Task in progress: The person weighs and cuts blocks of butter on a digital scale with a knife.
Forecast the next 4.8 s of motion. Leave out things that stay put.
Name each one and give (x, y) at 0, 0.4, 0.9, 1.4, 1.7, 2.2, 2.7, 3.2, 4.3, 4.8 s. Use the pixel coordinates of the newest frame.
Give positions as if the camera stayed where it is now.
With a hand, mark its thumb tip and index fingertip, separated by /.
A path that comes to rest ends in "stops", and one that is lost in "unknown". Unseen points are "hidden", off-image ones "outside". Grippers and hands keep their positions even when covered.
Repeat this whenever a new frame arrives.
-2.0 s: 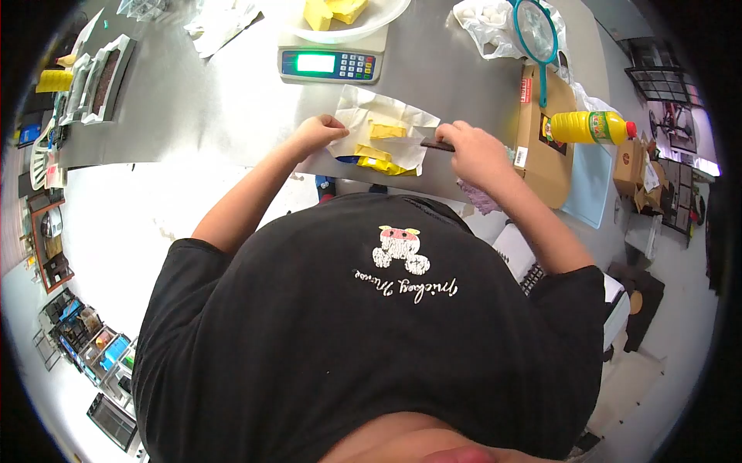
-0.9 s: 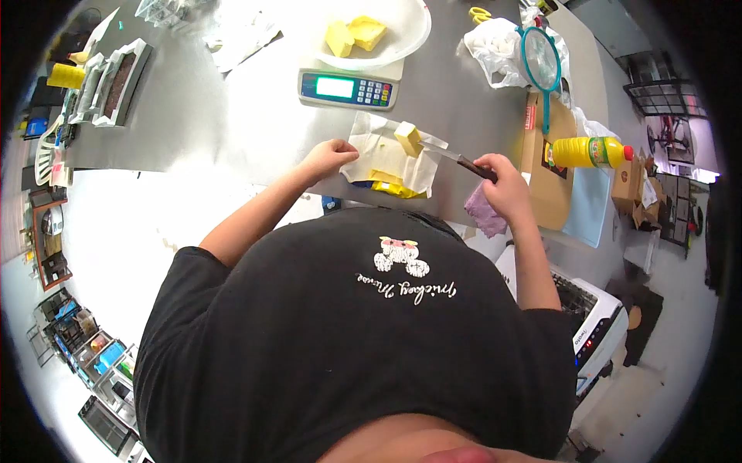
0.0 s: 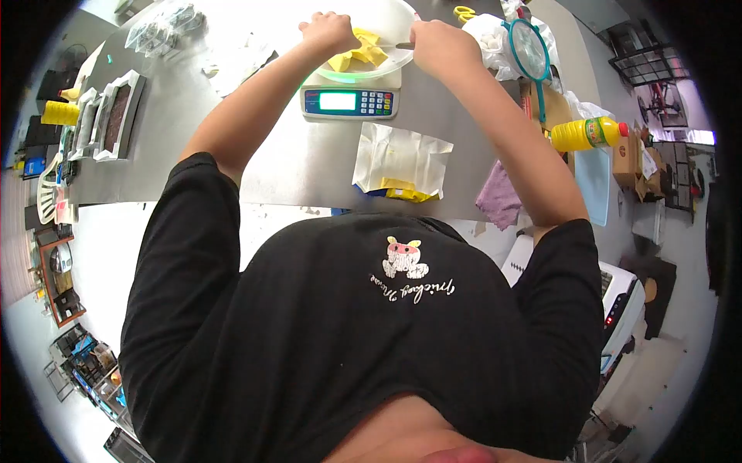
black-handled knife: (401, 46) (462, 39) (465, 145) (432, 168) (424, 170) (413, 171) (407, 174) (405, 173) (415, 162) (389, 91)
small butter piece: (398, 184) (398, 184) (398, 184) (398, 184) (398, 184) (390, 175) (390, 174) (389, 173) (390, 149) (362, 71)
left hand: (358, 44)/(345, 30) (314, 24)/(294, 16) (334, 162)/(321, 158) (379, 199)/(379, 180) (376, 198)/(375, 191) (370, 182)/(351, 170) (378, 178)/(362, 180) (380, 176)/(366, 176) (370, 171)/(358, 171) (362, 75)/(336, 52)
right hand: (426, 44)/(421, 41) (505, 70)/(493, 48) (493, 170)/(484, 151) (458, 191)/(449, 174) (446, 190)/(439, 174) (444, 186)/(420, 172) (443, 188)/(418, 177) (439, 192)/(415, 177) (440, 182)/(417, 170) (432, 131)/(400, 103)

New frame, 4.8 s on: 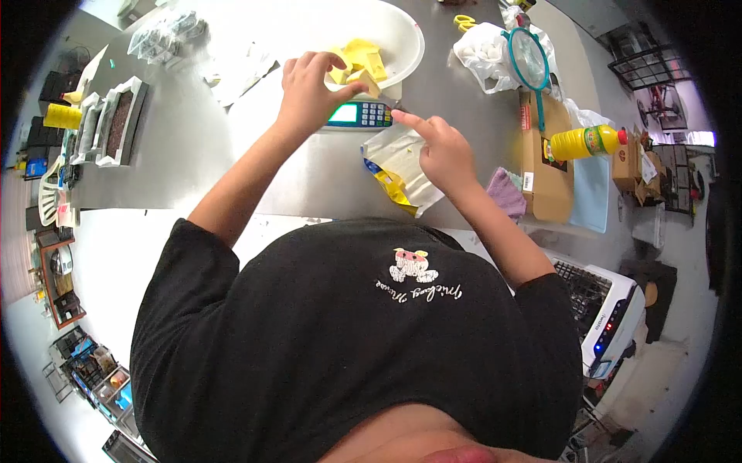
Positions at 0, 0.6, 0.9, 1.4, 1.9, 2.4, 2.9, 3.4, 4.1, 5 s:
black-handled knife: (390, 105) (364, 71) (406, 60) (460, 140) (455, 180) (481, 191) (486, 178) (488, 184) hidden hidden
yellow and blue butter wrapper: (400, 169) (400, 169) (400, 169) (400, 169) (400, 169) (450, 169) (472, 147) (472, 147) (472, 147) hidden
translucent white plastic bowl: (364, 44) (364, 44) (364, 44) (364, 44) (364, 44) (364, 44) (364, 44) (360, 51) (119, 285) (115, 364)
thick butter piece: (374, 65) (374, 65) (374, 65) (374, 65) (374, 65) (374, 65) (374, 65) (374, 65) (133, 283) (118, 353)
small butter piece: (363, 83) (361, 73) (361, 73) (361, 73) (361, 73) (361, 73) (361, 73) (361, 73) (137, 288) (123, 356)
left hand: (363, 89)/(337, 66) (351, 43)/(326, 34) (273, 17)/(252, 17) (290, 117)/(291, 110) (368, 188)/(364, 177) (421, 184)/(401, 152) (416, 145)/(393, 136) (337, 85)/(331, 93) (139, 316)/(139, 309) (124, 364)/(130, 360)
right hand: (432, 145)/(400, 117) (405, 106)/(372, 83) (435, 106)/(406, 73) (473, 176)/(467, 145) (472, 210)/(460, 183) (492, 228)/(485, 199) (497, 218)/(496, 187) (507, 194)/(509, 163) (209, 208)/(189, 199) (91, 278)/(93, 284)

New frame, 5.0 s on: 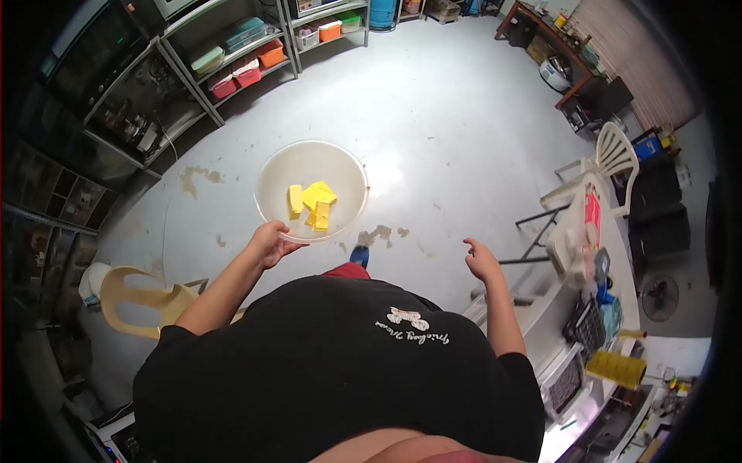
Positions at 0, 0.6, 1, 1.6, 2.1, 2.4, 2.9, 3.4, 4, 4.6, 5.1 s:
translucent white plastic bowl: (312, 191) (369, 45) (346, 15) (329, 10) (352, 24) (360, 18) (369, 15) outside outside outside outside
thick butter piece: (321, 215) (376, 59) (356, 24) (336, 19) (362, 34) (369, 27) (377, 20) outside hidden hidden hidden
small butter piece: (311, 219) (369, 62) (351, 25) (332, 19) hidden hidden hidden outside hidden hidden hidden
left hand: (286, 228)/(294, 225) (354, 59)/(357, 68) (344, 23)/(343, 30) (330, 13)/(321, 19) (365, 18)/(358, 30) (371, 12)/(364, 24) (373, 16)/(366, 26) outside/(345, 2) outside/(311, 2) outside outside
right hand: (468, 261)/(464, 244) (480, 147)/(479, 144) (456, 33)/(455, 32) (366, 0)/outside (345, 1)/outside outside outside outside stops

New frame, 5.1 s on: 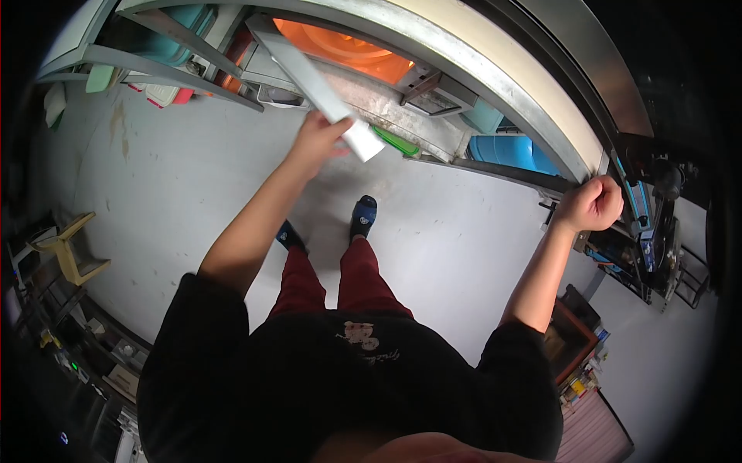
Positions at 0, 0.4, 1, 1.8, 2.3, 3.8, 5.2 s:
microwave door: (315, 88) (339, 62) stops
left hand: (352, 121)/(342, 118) (406, 60)/(400, 56) (262, 227)/(261, 233) (251, 272)/(246, 265) (234, 282)/(231, 279) (239, 320)/(235, 302) (224, 402)/(224, 400)
right hand: (596, 181)/(594, 180) (598, 181)/(595, 178) (430, 130)/(465, 116) (417, 110)/(463, 116) (417, 109)/(461, 116) (423, 189)/(415, 173) (183, 283)/(182, 275)

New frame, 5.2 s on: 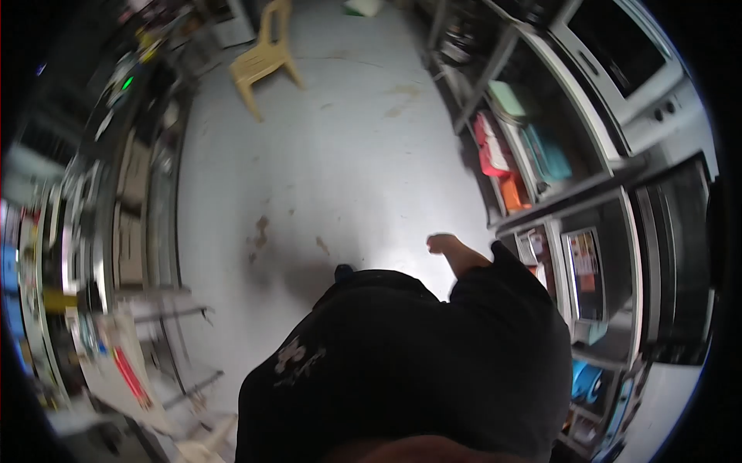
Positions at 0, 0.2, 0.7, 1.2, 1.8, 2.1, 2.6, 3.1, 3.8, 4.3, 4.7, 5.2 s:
pink container with white lid: (495, 160) (495, 160) (495, 160) (495, 160) (495, 160) (491, 158) (493, 153) (465, 126) (268, 128) (180, 151) (121, 113) (97, 128)
orange lidded container: (512, 192) (512, 192) (512, 192) (512, 192) (512, 192) (507, 206) (497, 202) (468, 205) (366, 106) (297, 56) (167, 53) (124, 98)
left hand: (266, 344)/(267, 344) (243, 307)/(243, 308) (269, 149)/(266, 152) (431, 126)/(430, 127) (480, 128)/(475, 127) (492, 143)/(479, 145) (489, 144)/(484, 147) (463, 114)/(462, 117) (260, 116)/(256, 122) (165, 155)/(167, 160) (112, 118)/(113, 124) (95, 133)/(96, 134)
right hand: (430, 251)/(429, 247) (391, 188)/(388, 179) (457, 272)/(464, 272) (491, 228)/(494, 226) (491, 164)/(499, 176) (515, 191)/(515, 206) (513, 200)/(511, 207) (485, 210)/(482, 215) (442, 114)/(446, 117) (292, 32)/(295, 31) (165, 31)/(168, 30) (126, 76)/(130, 76)

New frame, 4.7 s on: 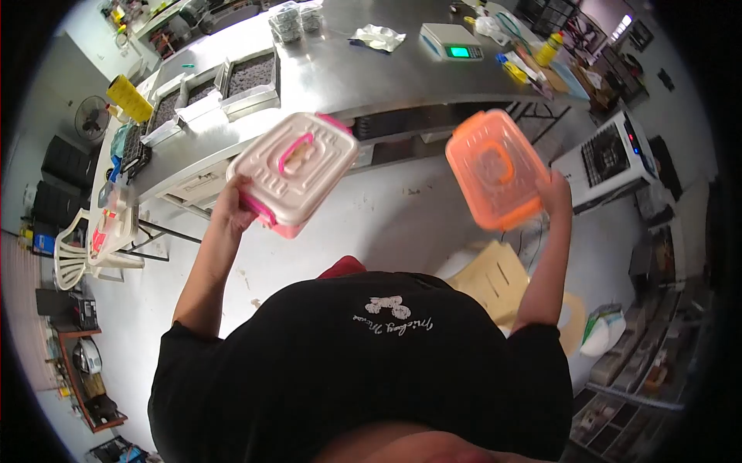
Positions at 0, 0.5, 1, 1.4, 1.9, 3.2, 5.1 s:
pink container with white lid: (293, 169) (318, 65) (315, 47) (315, 38) stops
orange lidded container: (497, 169) (414, 60) (379, 28) (365, 24) hidden hidden (126, 368)
white plastic basket: outside outside outside outside outside outside (216, 423)
left hand: (251, 179)/(260, 172) (297, 70)/(300, 71) (302, 51)/(304, 53) (297, 70)/(295, 81) (261, 277)/(265, 281) outside (197, 419)/(199, 414)
right hand: (539, 181)/(543, 181) (447, 70)/(450, 78) (408, 39)/(413, 45) (393, 30)/(401, 33) (241, 54)/(244, 37) (172, 422)/(172, 422) outside

